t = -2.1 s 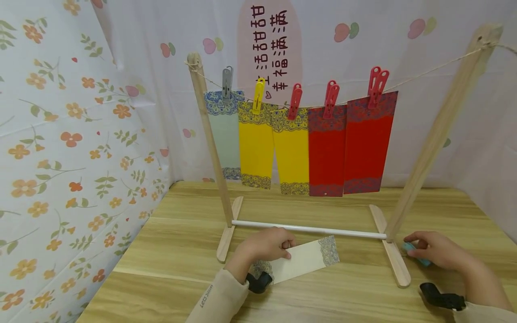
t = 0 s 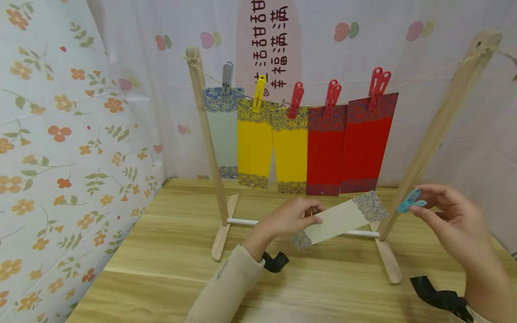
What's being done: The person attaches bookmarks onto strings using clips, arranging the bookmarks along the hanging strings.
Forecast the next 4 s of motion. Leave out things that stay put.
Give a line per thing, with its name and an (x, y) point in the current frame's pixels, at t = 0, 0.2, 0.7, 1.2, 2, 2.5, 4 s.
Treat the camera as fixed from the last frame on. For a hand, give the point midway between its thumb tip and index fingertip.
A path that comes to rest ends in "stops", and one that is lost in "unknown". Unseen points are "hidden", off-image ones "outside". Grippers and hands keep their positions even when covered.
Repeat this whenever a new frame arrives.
cream bookmark with patterned ends: (338, 221) (342, 214) (359, 211) (368, 203) (387, 177) (391, 161) hidden
light blue clothespin: (411, 202) (413, 196) (429, 160) (433, 128) (445, 73) (454, 57) hidden
left hand: (328, 221) (330, 216) (344, 215) (354, 209) (370, 188) (374, 176) unknown
right hand: (417, 199) (421, 192) (440, 155) (446, 120) (462, 60) (471, 39) unknown

